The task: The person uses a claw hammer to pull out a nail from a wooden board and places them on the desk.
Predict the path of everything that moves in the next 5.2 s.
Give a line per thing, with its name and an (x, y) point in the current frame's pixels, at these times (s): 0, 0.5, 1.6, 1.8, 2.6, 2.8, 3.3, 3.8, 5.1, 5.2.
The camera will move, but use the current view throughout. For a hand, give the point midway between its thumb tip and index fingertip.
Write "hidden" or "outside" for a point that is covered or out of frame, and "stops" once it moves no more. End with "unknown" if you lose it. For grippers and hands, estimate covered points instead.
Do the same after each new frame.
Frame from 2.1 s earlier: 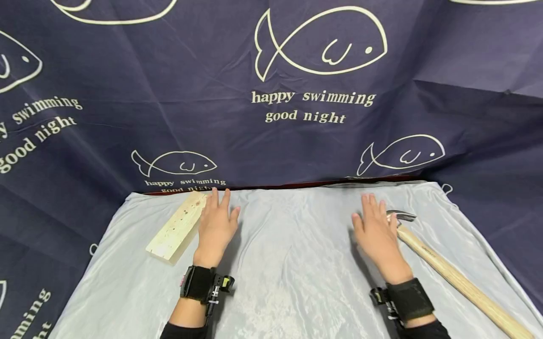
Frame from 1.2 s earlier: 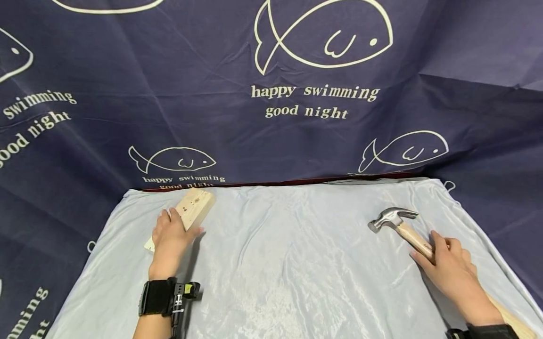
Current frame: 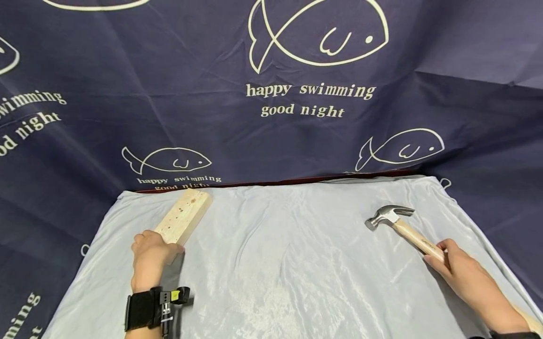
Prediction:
claw hammer with wooden handle: (436, 253) (438, 255) (422, 255) (417, 255) (400, 254) (397, 254) (381, 261) (369, 267) (345, 231) (345, 229)
wooden board with holes: (182, 220) (193, 221) (224, 224) (229, 224) (270, 238) (278, 242) (289, 236) stops
left hand: (162, 248) (175, 248) (204, 248) (209, 249) (248, 262) (256, 265) (273, 255) (288, 242) (269, 234) (268, 234)
right hand: (433, 255) (431, 261) (414, 261) (408, 260) (390, 258) (386, 260) (369, 267) (353, 272) (361, 259) (360, 262)

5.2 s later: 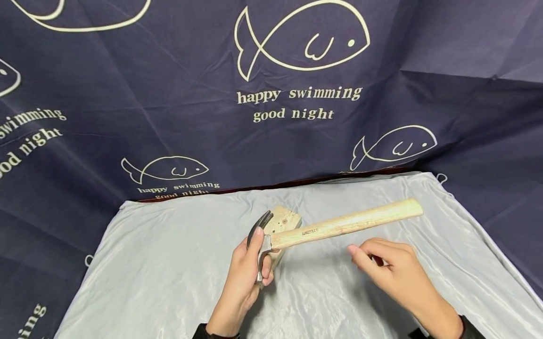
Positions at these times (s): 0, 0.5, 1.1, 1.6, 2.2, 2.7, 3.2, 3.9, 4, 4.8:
claw hammer with wooden handle: (335, 228) (342, 232) (346, 230) (342, 213) (341, 214) (332, 209) (311, 205) (288, 199) (284, 199) (274, 196)
left hand: (263, 236) (266, 238) (278, 247) (271, 246) (245, 246) (238, 260) (236, 266) stops
right hand: (352, 259) (384, 207) (399, 199) (380, 171) (375, 169) (351, 161) (317, 156) (273, 150) (265, 150) (242, 155)

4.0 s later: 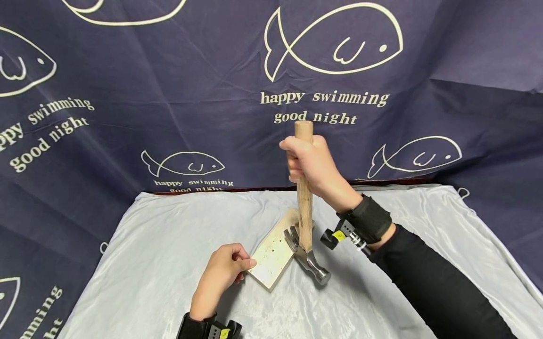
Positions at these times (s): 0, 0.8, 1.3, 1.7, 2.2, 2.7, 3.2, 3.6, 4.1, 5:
claw hammer with wooden handle: (305, 202) (293, 198) (280, 197) (271, 196) (265, 191) (269, 191) (272, 190) (279, 192) (294, 195) (311, 203)
right hand: (288, 151) (263, 155) (244, 159) (232, 159) (225, 154) (231, 153) (235, 154) (247, 156) (271, 159) (302, 170)

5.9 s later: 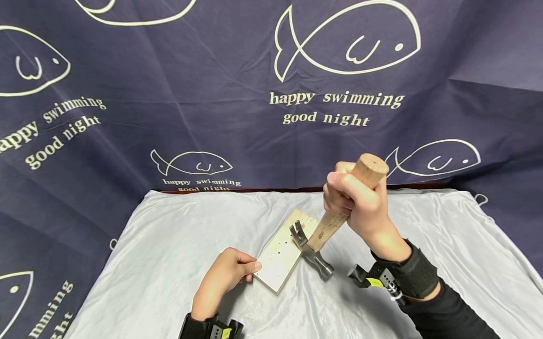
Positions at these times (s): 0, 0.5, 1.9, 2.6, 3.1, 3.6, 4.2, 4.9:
claw hammer with wooden handle: (335, 217) (339, 219) (354, 232) (352, 242) (355, 243) (358, 246) (364, 250) (365, 256)
small metal nail: hidden hidden hidden (283, 246) (285, 246) (290, 241) (276, 232) (253, 236)
left hand: (257, 272) (257, 271) (271, 250) (289, 253) (286, 253) (286, 243) (275, 235) (251, 240)
right hand: (340, 188) (347, 190) (374, 201) (374, 208) (379, 207) (383, 210) (386, 216) (378, 225)

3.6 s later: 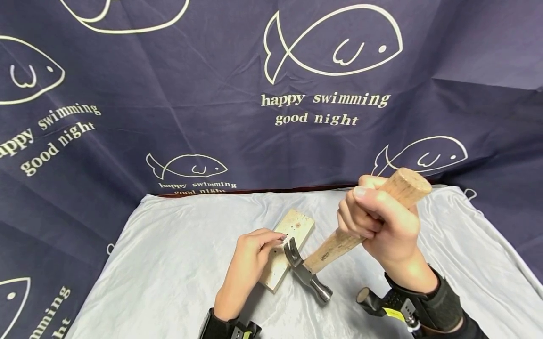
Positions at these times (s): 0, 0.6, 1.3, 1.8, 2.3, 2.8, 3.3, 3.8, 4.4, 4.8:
claw hammer with wooden handle: (345, 240) (351, 244) (352, 250) (356, 253) (357, 253) (356, 255) (352, 257) (349, 259) (344, 261) (339, 259)
small metal nail: (283, 239) (270, 231) (248, 235) (243, 251) (245, 259) (246, 262) (246, 262) (247, 264) (247, 267) (248, 270)
left hand: (281, 242) (270, 234) (246, 240) (240, 257) (240, 266) (241, 270) (240, 269) (240, 264) (259, 249) (314, 264)
right hand: (367, 205) (371, 211) (364, 220) (368, 222) (367, 223) (365, 225) (360, 225) (357, 228) (350, 229) (344, 228)

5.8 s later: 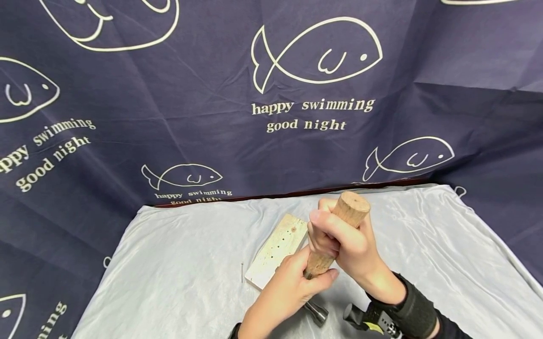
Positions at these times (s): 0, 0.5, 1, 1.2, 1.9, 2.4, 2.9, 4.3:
claw hammer with wooden handle: (322, 258) (316, 260) (309, 261) (308, 262) (304, 265) (286, 263) (251, 252) hidden
left hand: (333, 271) (328, 272) (321, 274) (321, 274) (315, 283) (296, 276) (262, 260) unknown
right hand: (323, 228) (316, 230) (308, 225) (306, 224) (305, 207) (301, 203) (311, 204) unknown

